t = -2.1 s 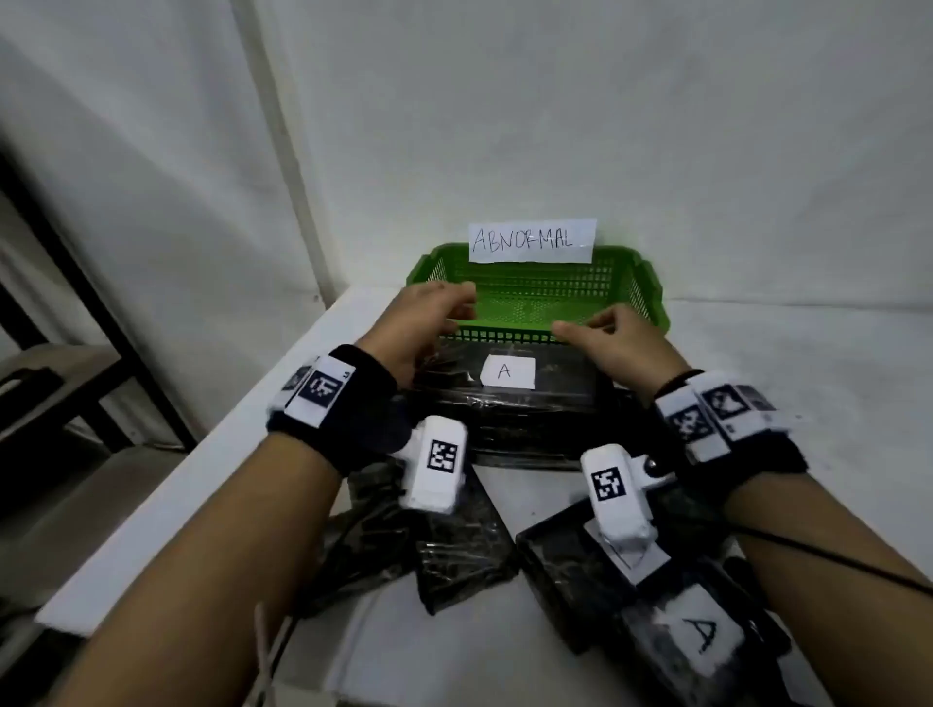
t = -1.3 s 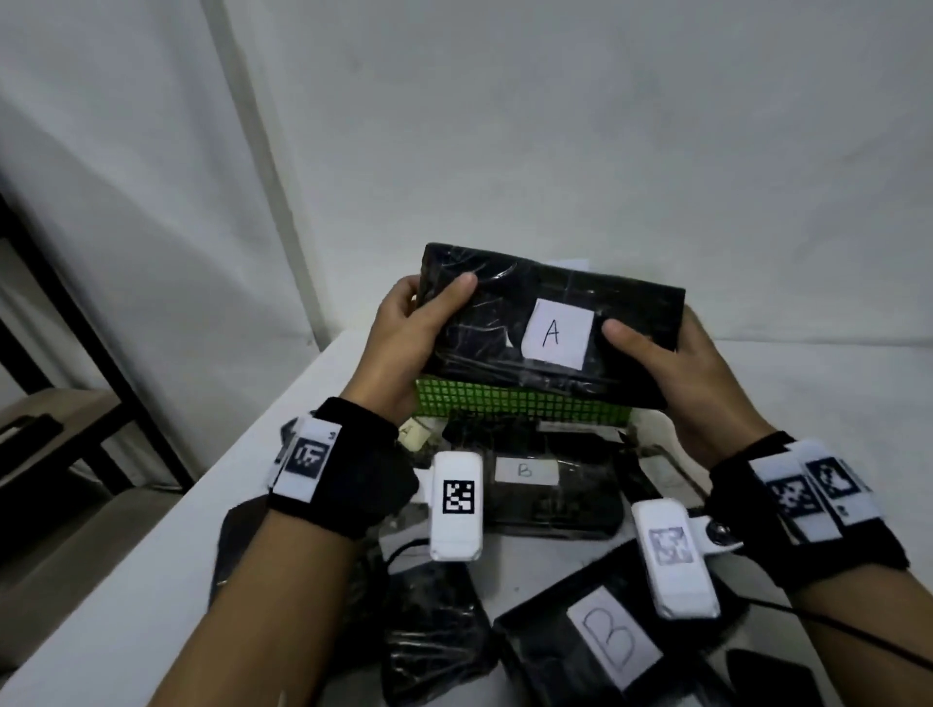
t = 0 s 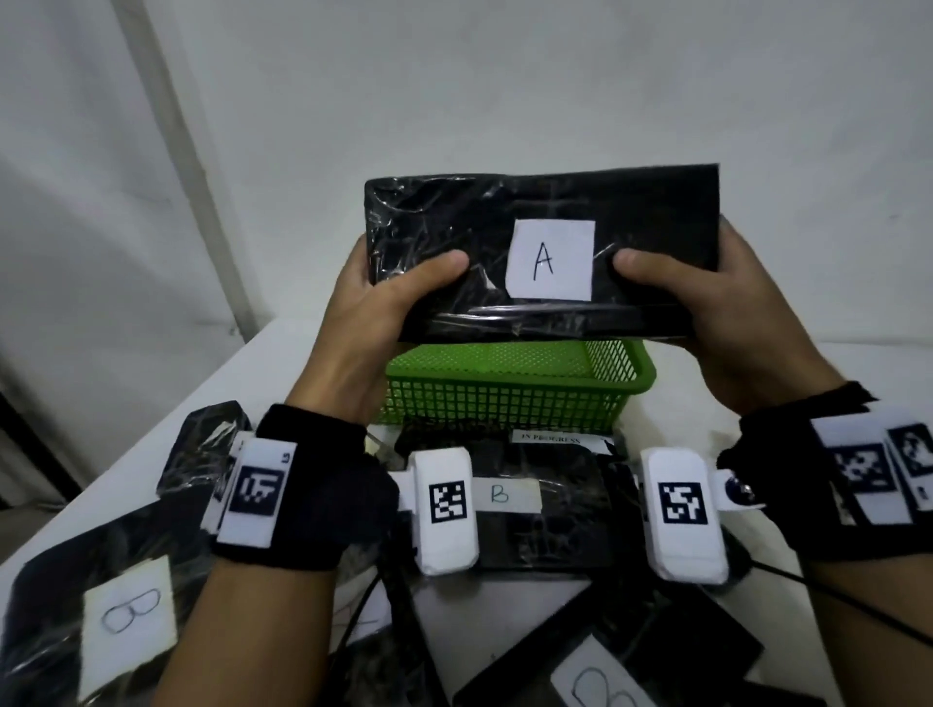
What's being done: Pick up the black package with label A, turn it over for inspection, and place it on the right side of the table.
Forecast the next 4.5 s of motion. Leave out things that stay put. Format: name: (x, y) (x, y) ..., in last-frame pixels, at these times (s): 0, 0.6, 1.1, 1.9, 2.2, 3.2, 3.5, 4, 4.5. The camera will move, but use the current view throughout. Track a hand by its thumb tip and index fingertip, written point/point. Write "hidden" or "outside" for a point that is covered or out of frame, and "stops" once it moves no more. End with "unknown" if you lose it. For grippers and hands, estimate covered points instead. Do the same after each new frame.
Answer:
long black package with label A: (542, 255) (541, 251) (543, 260) (526, 235) (549, 233) (584, 238) (543, 223) (556, 205) (562, 219)
left hand: (469, 263)/(432, 234) (446, 203)/(439, 205) (441, 239)/(430, 230) (407, 232)/(394, 171) (454, 237)/(434, 215) (438, 174)/(461, 210) (430, 243)/(409, 215) (403, 188)/(431, 203) (447, 175)/(537, 210)
right hand: (618, 259)/(635, 217) (621, 255)/(645, 197) (641, 230)/(693, 196) (631, 247)/(614, 226) (631, 226)/(655, 196) (671, 212)/(730, 180) (648, 222)/(707, 164) (657, 209)/(738, 148) (671, 211)/(746, 131)

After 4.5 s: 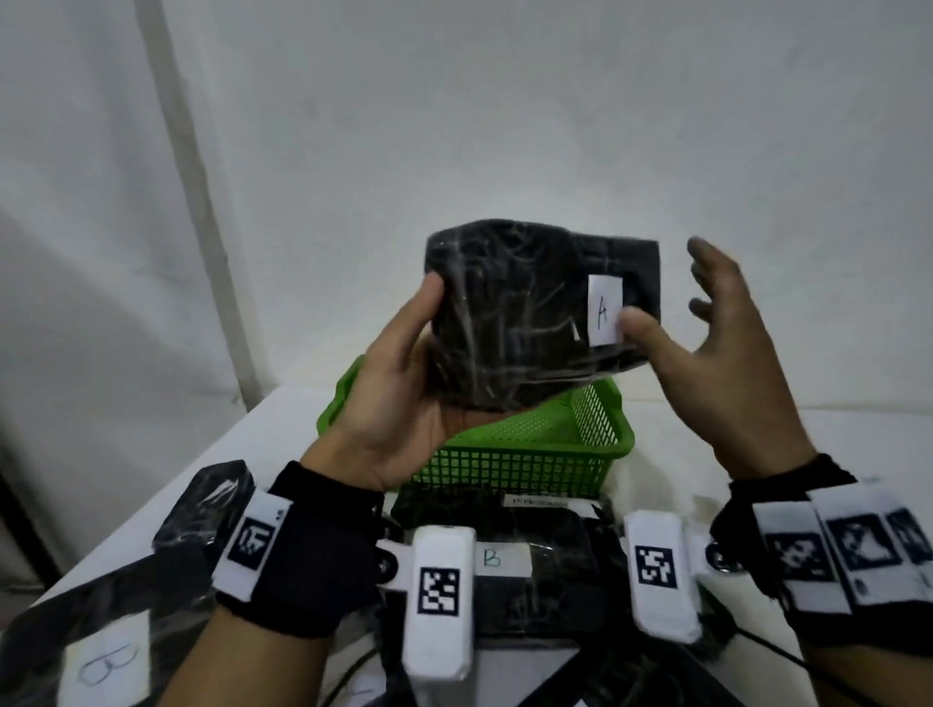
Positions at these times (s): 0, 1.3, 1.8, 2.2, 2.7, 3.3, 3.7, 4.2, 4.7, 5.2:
long black package with label A: (536, 309) (584, 302) (637, 290) (634, 294) (600, 282) (560, 306) (602, 313) (588, 264) (551, 333) (572, 279)
left hand: (441, 279)/(516, 301) (526, 384)/(533, 321) (533, 362)/(539, 286) (516, 321)/(540, 295) (598, 413)/(560, 268) (602, 387)/(536, 275) (592, 388)/(574, 320) (493, 259)/(497, 201) (522, 307)/(538, 275) (467, 241)/(445, 233)
right hand: (625, 303)/(681, 240) (587, 334)/(574, 301) (587, 363)/(614, 284) (657, 306)/(611, 274) (633, 256)/(626, 253) (634, 286)/(607, 300) (605, 297)/(600, 297) (599, 396)/(668, 217) (544, 376)/(626, 236) (614, 374)/(679, 264)

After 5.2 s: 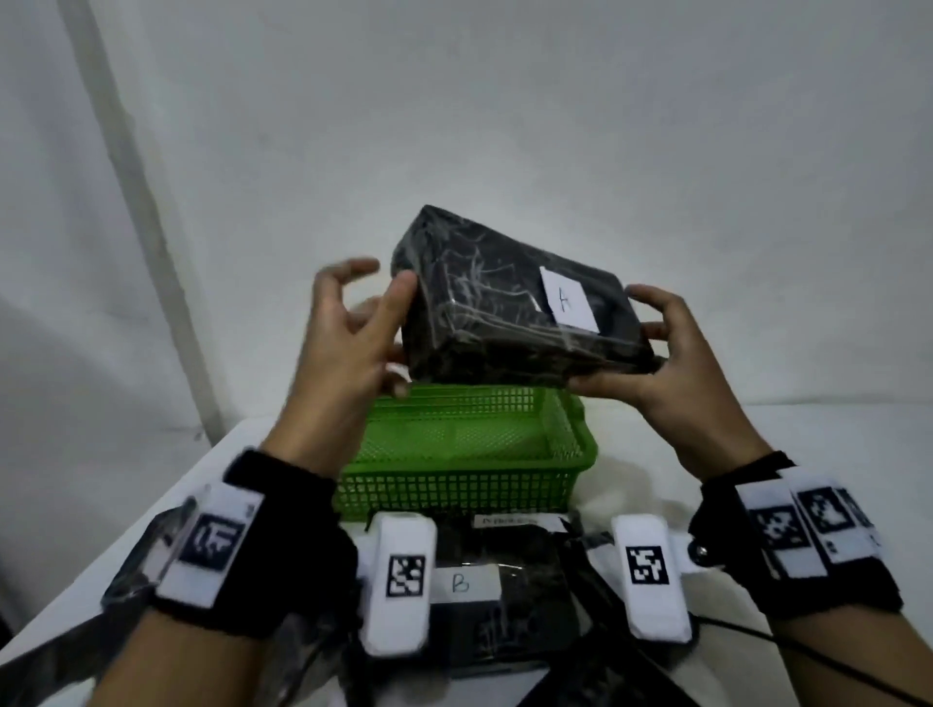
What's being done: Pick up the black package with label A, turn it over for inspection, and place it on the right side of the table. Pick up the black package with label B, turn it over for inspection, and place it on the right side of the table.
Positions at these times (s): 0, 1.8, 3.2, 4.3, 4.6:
long black package with label A: (518, 303) (667, 399) hidden (681, 414) (681, 414)
thick black package with yellow-edged B label: (66, 666) hidden outside (438, 371) (457, 388)
left hand: (409, 274)/(390, 264) (650, 343)/(648, 358) outside (395, 376)/(405, 348) (432, 362)/(422, 342)
right hand: (565, 393)/(621, 281) (677, 397)/(713, 365) (95, 670)/(182, 645) (507, 359)/(516, 323) (509, 355)/(528, 328)

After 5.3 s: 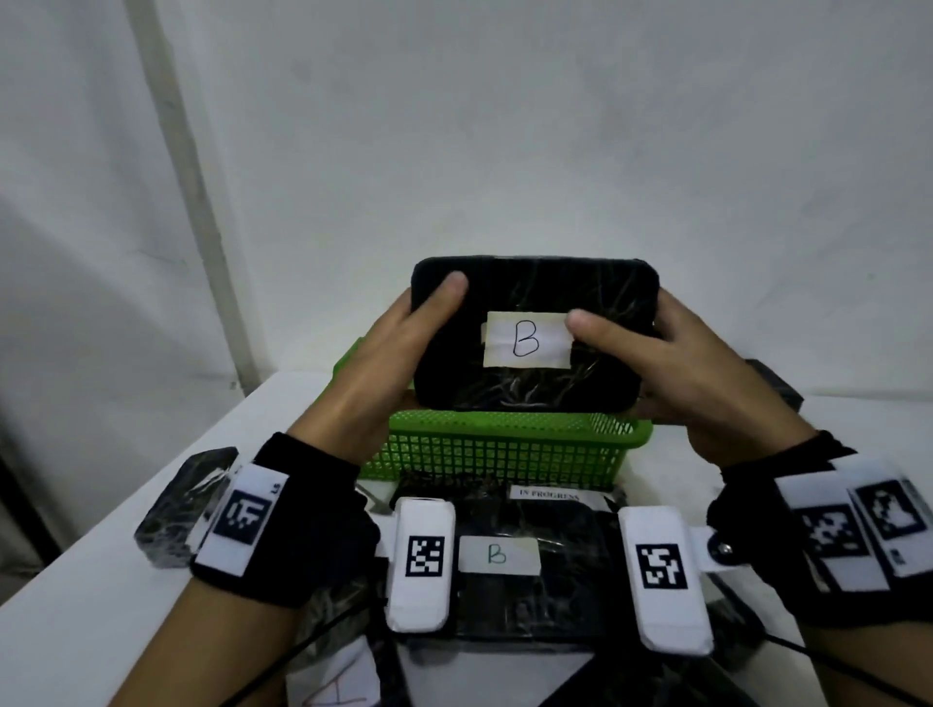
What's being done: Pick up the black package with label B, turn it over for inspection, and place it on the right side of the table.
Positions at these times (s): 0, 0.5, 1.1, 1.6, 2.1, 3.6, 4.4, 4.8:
thick black package with yellow-edged B label: (534, 335) (537, 316) (525, 335) (550, 331) (539, 329) (561, 299) (585, 317) (527, 321)
left hand: (466, 281)/(485, 284) (476, 305)/(471, 294) (468, 293)/(433, 260) (496, 335)/(462, 292) (489, 315)/(469, 294) (439, 266)/(498, 278) (526, 288)/(540, 295) (496, 324)/(497, 300)
right hand: (571, 313)/(578, 293) (583, 291)/(609, 282) (591, 286)/(591, 276) (587, 322)/(625, 256) (571, 321)/(606, 249) (615, 294)/(667, 250) (584, 353)/(611, 208) (557, 310)/(538, 302)

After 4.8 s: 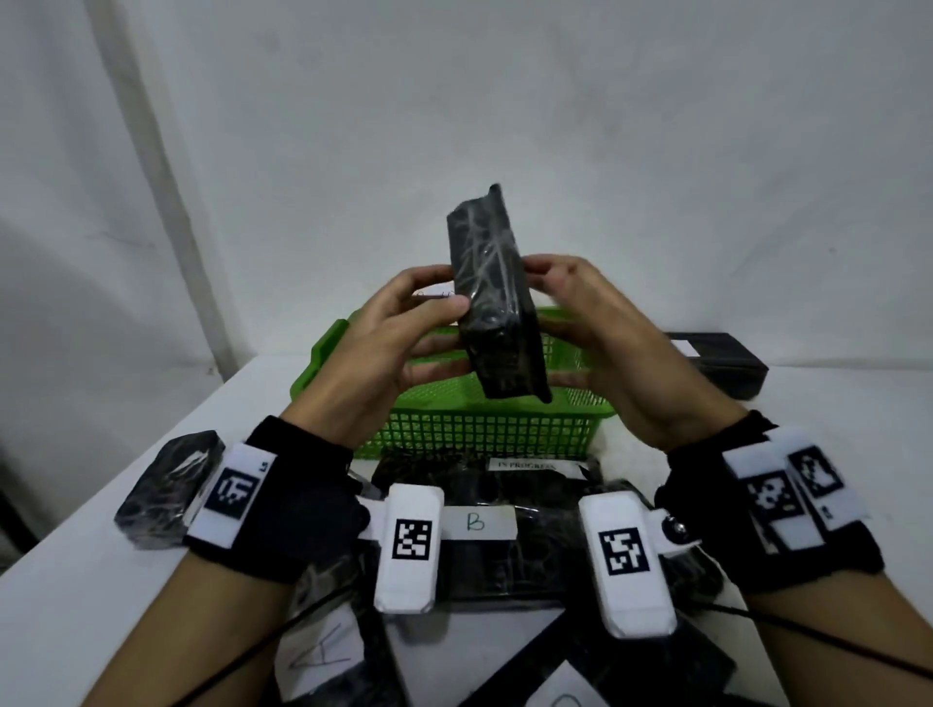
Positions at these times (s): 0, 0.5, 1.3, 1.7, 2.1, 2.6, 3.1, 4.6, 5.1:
thick black package with yellow-edged B label: (499, 294) (570, 282) (535, 283) (523, 289) (568, 287) (545, 259) (522, 292) (716, 427) (684, 430)
left hand: (469, 297)/(470, 275) (536, 314)/(524, 264) (481, 357)/(487, 244) (487, 284)/(489, 259) (534, 352)/(519, 259) (495, 342)/(495, 239) (458, 251)/(487, 241) (720, 350)/(704, 360) (671, 367)/(676, 398)
right hand: (525, 281)/(510, 276) (560, 294)/(582, 266) (552, 292)/(559, 199) (569, 273)/(555, 226) (572, 278)/(590, 226) (588, 215)/(630, 139) (522, 338)/(531, 195) (720, 412)/(735, 401) (695, 392)/(726, 376)

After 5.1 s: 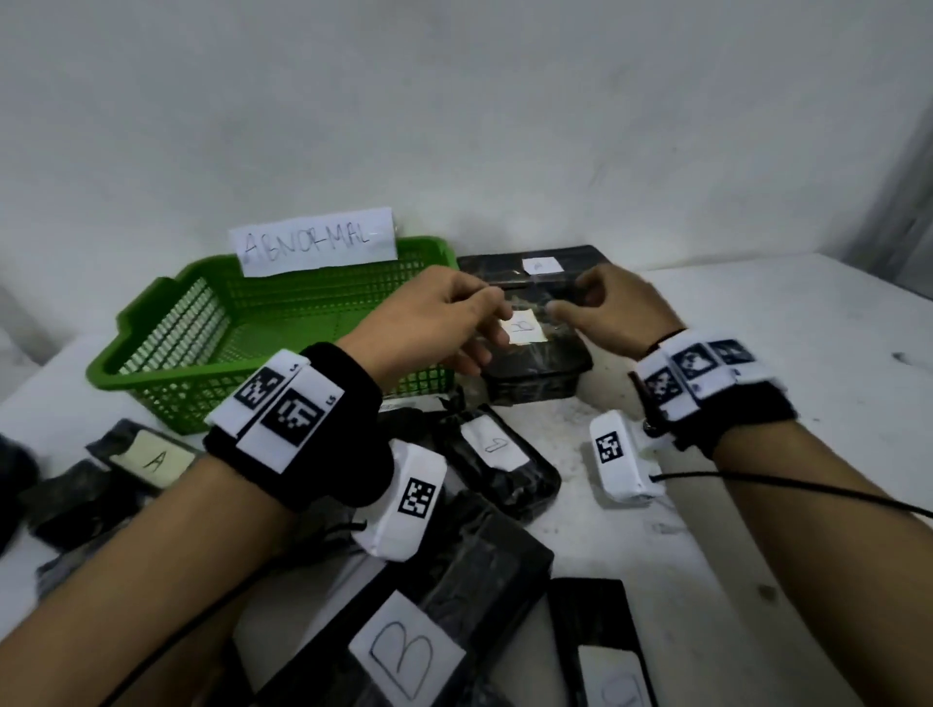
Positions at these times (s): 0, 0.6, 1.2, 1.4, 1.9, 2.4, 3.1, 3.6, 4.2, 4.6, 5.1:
thick black package with yellow-edged B label: (531, 347) (437, 369) stops
flat black package with green B label: (337, 493) (337, 493) (305, 480) (246, 380) (285, 277) (372, 216) (341, 239) (335, 221) (338, 238) (338, 226) (363, 213)
left hand: (499, 286)/(511, 317) (44, 374)/(81, 409) (174, 444)/(192, 456) (121, 380)/(143, 350) (150, 254)/(151, 214) (300, 219)/(286, 192) (244, 213)/(239, 171) (210, 165)/(230, 186) (280, 258)/(225, 220) (249, 215)/(203, 149) (303, 234)/(226, 146)
right hand: (542, 308)/(575, 288) (158, 492)/(193, 427) (226, 519)/(220, 433) (179, 352)/(227, 275) (313, 260)/(341, 215) (388, 214)/(427, 161) (354, 233)/(390, 205) (368, 173)/(368, 183) (360, 245)/(391, 195) (376, 164)/(423, 125) (384, 238)/(446, 124)

